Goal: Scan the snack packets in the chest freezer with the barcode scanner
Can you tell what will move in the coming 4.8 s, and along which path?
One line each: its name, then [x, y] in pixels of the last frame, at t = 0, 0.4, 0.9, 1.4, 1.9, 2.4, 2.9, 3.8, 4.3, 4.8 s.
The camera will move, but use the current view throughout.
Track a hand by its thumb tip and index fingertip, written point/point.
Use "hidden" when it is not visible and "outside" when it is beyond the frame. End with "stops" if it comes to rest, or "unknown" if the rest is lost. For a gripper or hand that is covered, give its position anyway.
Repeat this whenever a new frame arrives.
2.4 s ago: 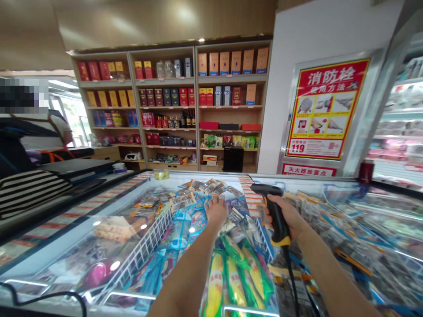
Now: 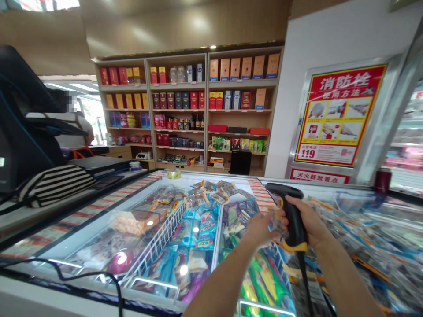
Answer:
black and yellow barcode scanner: [293, 214] [277, 219] [269, 227] [254, 238] [260, 236] [305, 222] [311, 220] [285, 225] [267, 229] [265, 233]
clear snack packet: hidden hidden [223, 216] [205, 202] [207, 201] [238, 210] [274, 219] hidden hidden hidden
left hand: [276, 231]/[272, 214] [232, 213]/[229, 206] [221, 217]/[219, 216] [206, 201]/[205, 201] [206, 200]/[206, 201] unknown
right hand: [284, 199]/[282, 206] [269, 203]/[269, 211] [260, 210]/[258, 217] [243, 222]/[242, 229] [249, 219]/[248, 227] [294, 207]/[295, 214] [301, 204]/[303, 214] [274, 208]/[273, 214] [258, 212]/[257, 219] [254, 217]/[253, 225]

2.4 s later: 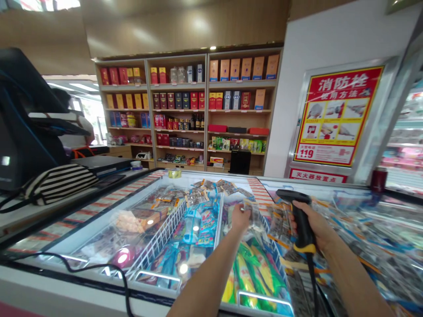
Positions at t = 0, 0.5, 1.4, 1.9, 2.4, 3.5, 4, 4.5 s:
black and yellow barcode scanner: [301, 217] [306, 216] [281, 220] [265, 225] [262, 229] [309, 225] [333, 231] [292, 215]
clear snack packet: [237, 207] [272, 216] hidden hidden hidden hidden hidden hidden
clear snack packet with blue edge: hidden hidden hidden [213, 200] [220, 205] hidden hidden [261, 224]
right hand: [291, 203]/[291, 210] [297, 201]/[299, 210] [272, 204]/[270, 211] [256, 209]/[255, 216] [252, 213]/[251, 221] [298, 209]/[299, 220] [317, 213]/[321, 222] [282, 200]/[283, 207]

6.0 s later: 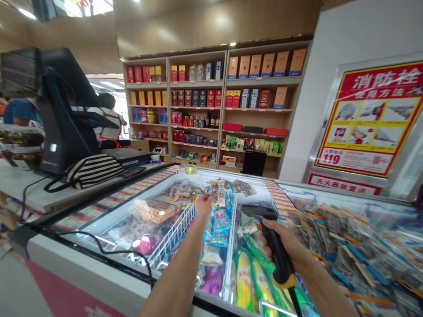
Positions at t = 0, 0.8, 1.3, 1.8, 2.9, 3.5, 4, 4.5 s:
black and yellow barcode scanner: [273, 240] [284, 233] [351, 237] [316, 224] [281, 234] [277, 238] [289, 233] [364, 245]
clear snack packet with orange edge: [217, 194] [222, 195] [279, 218] hidden hidden hidden hidden hidden
left hand: [212, 197]/[212, 195] [217, 199]/[217, 197] [275, 219]/[272, 217] [241, 205]/[237, 201] [223, 204]/[221, 202] [224, 199]/[221, 196] [227, 201]/[227, 198] unknown
right hand: [262, 220]/[259, 229] [275, 215]/[273, 222] [335, 218]/[338, 227] [305, 207]/[306, 215] [270, 216]/[269, 224] [265, 218]/[263, 227] [280, 215]/[278, 223] [346, 223]/[347, 231]

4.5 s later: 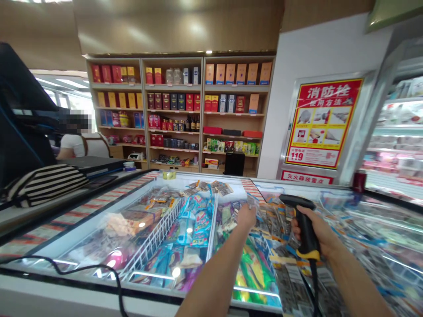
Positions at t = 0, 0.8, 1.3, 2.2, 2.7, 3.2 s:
black and yellow barcode scanner: [305, 224] [257, 214] [254, 216] [239, 228] [240, 229] [281, 217]
right hand: [294, 209]/[294, 215] [249, 200]/[248, 205] [247, 204]/[246, 209] [231, 213]/[229, 221] [231, 213]/[228, 221] [273, 203]/[272, 210]

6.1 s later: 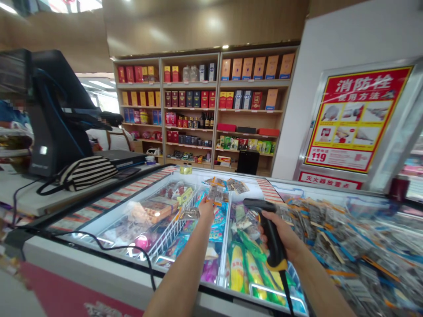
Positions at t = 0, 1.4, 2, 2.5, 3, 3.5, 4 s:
black and yellow barcode scanner: [270, 230] [367, 238] [303, 227] [269, 226] [259, 224] [263, 244] [267, 247]
clear snack packet with orange edge: [190, 214] [190, 214] hidden hidden [202, 209] [210, 197] [215, 195]
right hand: [261, 213]/[259, 221] [352, 220]/[352, 226] [293, 210]/[293, 218] [259, 211]/[261, 219] [251, 211]/[253, 217] [252, 223]/[251, 232] [256, 224]/[254, 234]

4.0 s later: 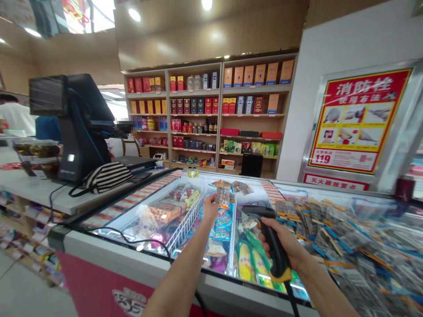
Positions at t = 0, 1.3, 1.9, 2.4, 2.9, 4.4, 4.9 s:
black and yellow barcode scanner: [271, 238] [269, 233] [353, 225] [316, 215] [278, 215] [274, 232] [273, 239]
clear snack packet with orange edge: [223, 195] [225, 197] [285, 195] hidden hidden hidden hidden
left hand: [216, 206]/[219, 195] [220, 208]/[221, 198] [278, 204]/[281, 194] [237, 197]/[236, 192] [219, 204]/[225, 198] [223, 209]/[227, 195] [218, 203]/[221, 189]
right hand: [261, 219]/[259, 227] [261, 215]/[258, 222] [341, 210]/[340, 215] [306, 201]/[305, 206] [270, 201]/[269, 206] [263, 216]/[264, 223] [262, 221]/[260, 229]

